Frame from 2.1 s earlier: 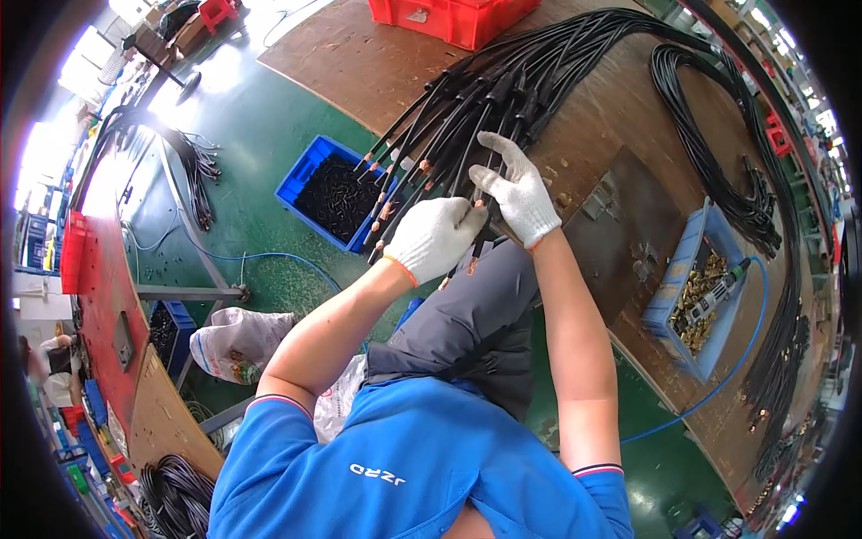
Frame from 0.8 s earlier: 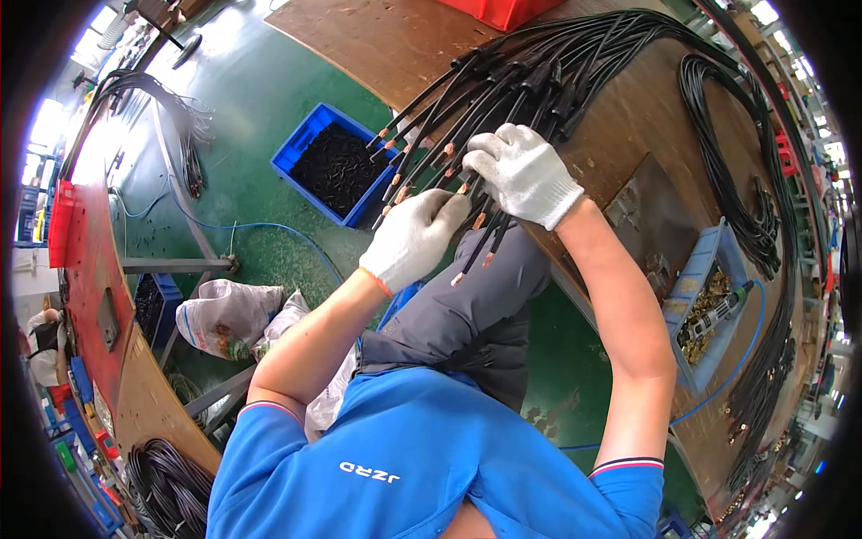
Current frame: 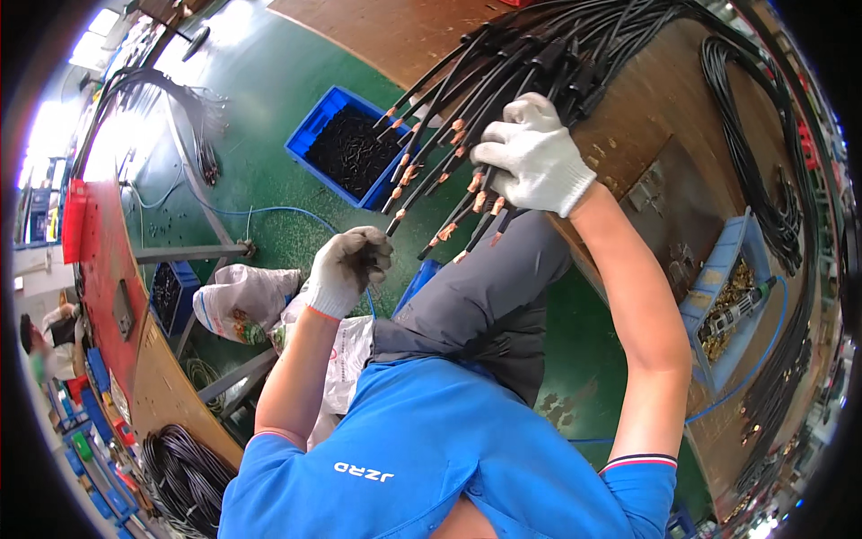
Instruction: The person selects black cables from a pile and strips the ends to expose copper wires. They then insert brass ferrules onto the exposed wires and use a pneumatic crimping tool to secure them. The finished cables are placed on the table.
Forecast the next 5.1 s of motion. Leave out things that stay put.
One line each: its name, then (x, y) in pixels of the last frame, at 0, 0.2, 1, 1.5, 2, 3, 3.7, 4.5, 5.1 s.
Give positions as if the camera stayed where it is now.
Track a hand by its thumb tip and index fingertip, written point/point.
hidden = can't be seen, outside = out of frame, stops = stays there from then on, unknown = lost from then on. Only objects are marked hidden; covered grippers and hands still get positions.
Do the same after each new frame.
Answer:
left hand: (356, 228)/(378, 236) (414, 241)/(427, 251) (385, 209)/(400, 225) (469, 165)/(458, 193) (352, 124)/(378, 157) (325, 169)/(353, 191) (454, 207)/(446, 213) (395, 221)/(410, 233) (373, 236)/(374, 265)
right hand: (497, 173)/(485, 158) (501, 179)/(486, 161) (490, 152)/(467, 135) (485, 159)/(466, 146) (504, 160)/(466, 130) (468, 159)/(472, 147) (471, 175)/(477, 165) (464, 172)/(458, 156) (462, 174)/(462, 160)

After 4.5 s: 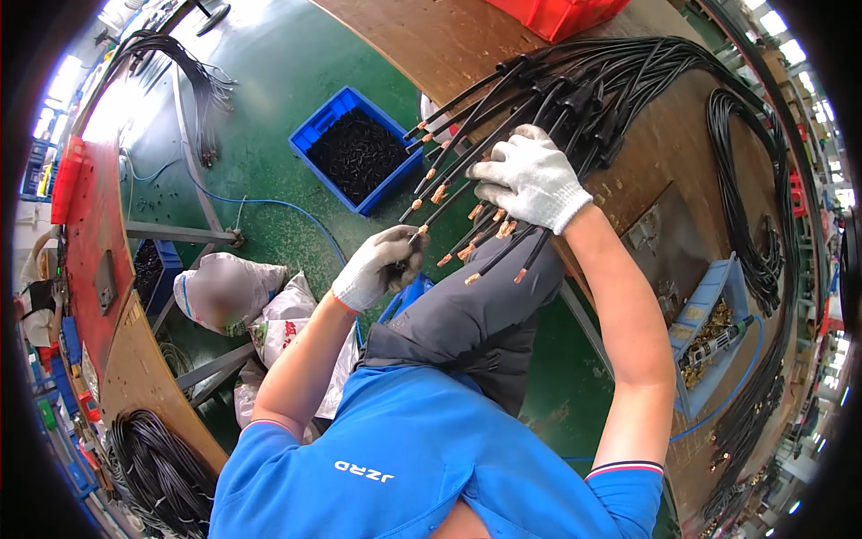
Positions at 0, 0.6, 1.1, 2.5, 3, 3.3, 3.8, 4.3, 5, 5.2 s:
bundle of black cables: (572, 97) (575, 99) (573, 97) (573, 96) (583, 103) (583, 97) (581, 94) (572, 95) (570, 80) (570, 80)
left hand: (410, 232)/(421, 245) (382, 242)/(378, 271) (402, 170)/(397, 158) (424, 197)/(421, 200) (370, 212)/(381, 215) (417, 209)/(419, 230) (374, 136)/(393, 146) (458, 150)/(452, 179) (316, 124)/(308, 134) (351, 105)/(346, 104)
right hand: (482, 194)/(479, 177) (480, 195)/(482, 182) (479, 168)/(466, 143) (460, 183)/(456, 168) (458, 182)/(455, 167) (457, 179)/(455, 165) (475, 178)/(469, 171) (467, 148)/(466, 138) (500, 111)/(494, 73) (646, 169)/(650, 155)

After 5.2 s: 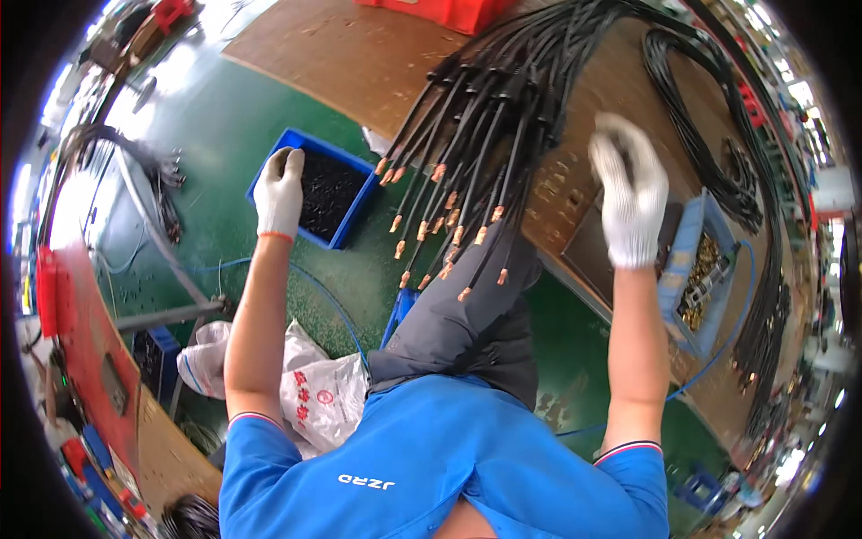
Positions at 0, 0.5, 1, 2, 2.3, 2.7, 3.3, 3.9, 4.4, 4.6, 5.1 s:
bundle of black cables: (509, 88) (553, 82) (534, 92) (538, 94) (533, 89) stops
black cable with rubber sleeve: hidden hidden hidden hidden (570, 143) (595, 139) (506, 74) (503, 72) (510, 65) (511, 66) (534, 70)
left hand: (295, 152)/(290, 150) (505, 72)/(476, 50) (543, 98)/(506, 35) (524, 86)/(526, 65) (555, 199)/(557, 191) (556, 183)/(599, 169) (494, 72)/(524, 76) (574, 181)/(590, 175) (554, 173)/(571, 170) (564, 180)/(580, 176) (557, 182)/(585, 184)
right hand: (596, 140)/(597, 124) (482, 242)/(463, 243) (412, 205)/(389, 217) (541, 260)/(539, 252) (528, 196)/(531, 203) (568, 192)/(560, 195) (574, 198)/(581, 201) (604, 224)/(622, 188) (587, 209)/(591, 209) (579, 206)/(585, 207) (589, 207)/(578, 222)

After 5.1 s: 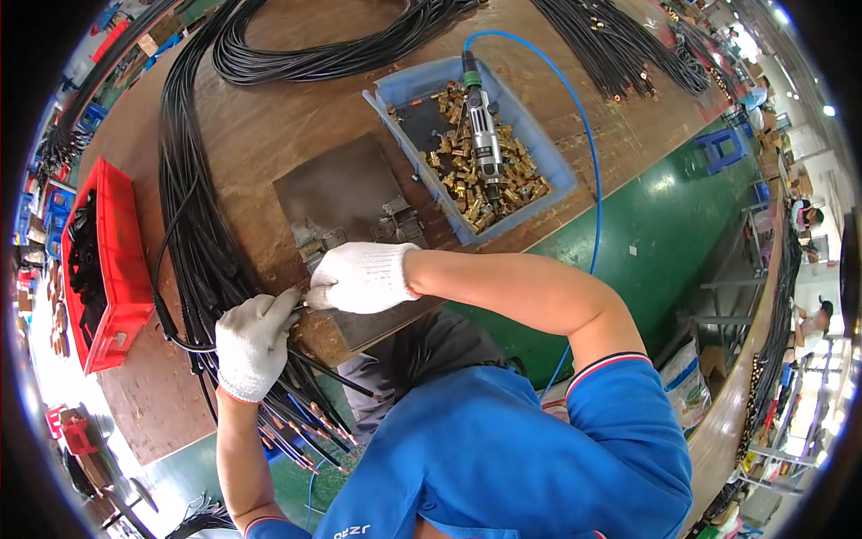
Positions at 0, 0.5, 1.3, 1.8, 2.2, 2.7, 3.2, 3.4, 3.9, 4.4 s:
brass ferrule: hidden hidden (363, 209) (313, 244) (306, 252) (307, 253) (311, 265) (309, 268) (309, 261) (310, 260)
left hand: (285, 322)/(292, 294) (280, 286)/(277, 266) (281, 289)/(289, 255) (278, 282)/(280, 250) (278, 282)/(282, 251) (280, 292)/(288, 252) (296, 289)/(292, 270) (297, 290)/(291, 273) (297, 281)/(293, 267) (301, 280)/(297, 267)
right hand: (313, 304)/(333, 303) (461, 145)/(442, 134) (372, 203)/(356, 193) (332, 244)/(310, 230) (323, 250)/(302, 236) (323, 251)/(304, 238) (320, 261)/(307, 253) (318, 266)/(305, 257) (317, 261)/(307, 253) (321, 262)/(313, 251)

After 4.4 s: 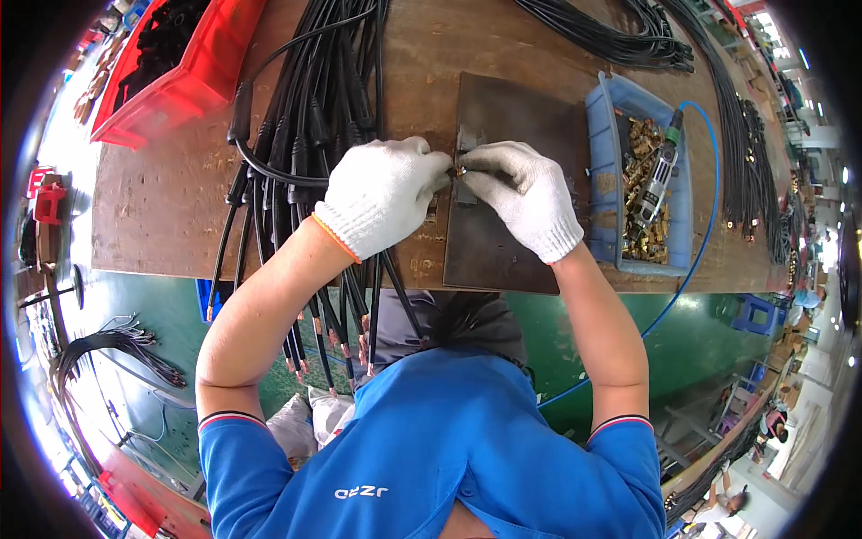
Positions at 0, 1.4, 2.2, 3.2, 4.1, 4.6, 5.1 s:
black cable with rubber sleeve: (245, 152) (253, 142) (245, 141) (247, 140) (245, 159) (255, 173) (266, 169)
brass ferrule: (459, 170) (478, 162) (470, 160) (472, 164) (466, 162) (491, 201) (499, 184)
pneumatic tool with blue hose: (661, 174) (671, 172) (635, 118) (533, 96) (702, 133) (657, 178) (666, 177)
left hand: (436, 181)/(439, 165) (446, 164)/(450, 153) (439, 165)/(443, 152) (435, 165)/(438, 159) (438, 170)/(439, 153) (458, 210)/(450, 196) (473, 200)/(465, 178)
right hand: (471, 180)/(467, 163) (656, 177)/(689, 163) (660, 87)/(661, 65) (469, 110)/(490, 87) (733, 91)/(720, 87) (655, 151)/(677, 152) (512, 176)/(497, 169)

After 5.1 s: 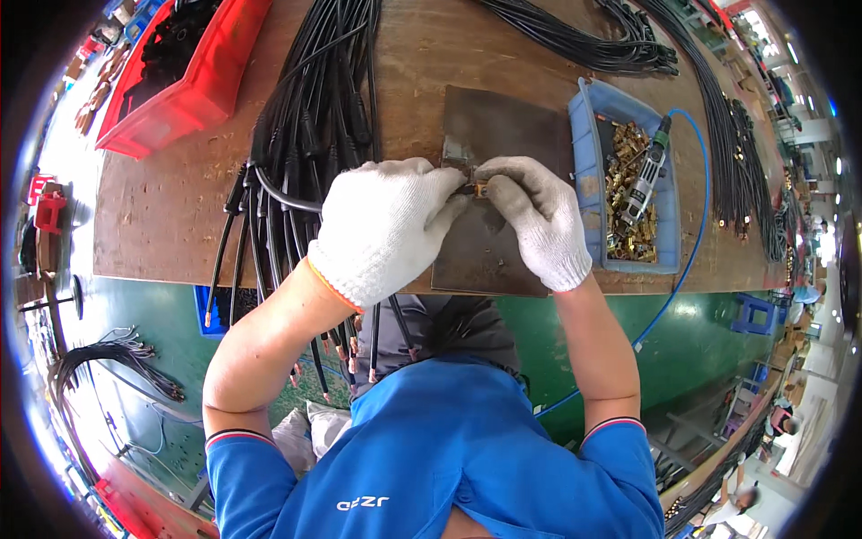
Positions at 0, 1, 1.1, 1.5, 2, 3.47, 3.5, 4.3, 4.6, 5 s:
black cable with rubber sleeve: (263, 178) (303, 180) (303, 175) (340, 170) (417, 234) (411, 241) (413, 232) (388, 22) stops
brass ferrule: (481, 189) (553, 167) (562, 163) (601, 184) (561, 248) (505, 237) (505, 227) hidden hidden hidden
left hand: (457, 204)/(449, 184) (273, 166)/(286, 124) (262, 174)/(278, 129) (318, 180)/(328, 133) (404, 246)/(407, 192) (460, 254)/(493, 191) (459, 246)/(502, 175) (481, 36)/(487, 79) (469, 81)/(483, 86) (472, 85)/(485, 91)
right hand: (493, 180)/(480, 174) (571, 149)/(543, 152) (581, 143)/(551, 147) (624, 170)/(594, 160) (568, 255)/(568, 226) (520, 244)/(521, 232) (521, 232)/(521, 219) (525, 64)/(498, 62) (478, 64)/(454, 66) (477, 74)/(456, 76)

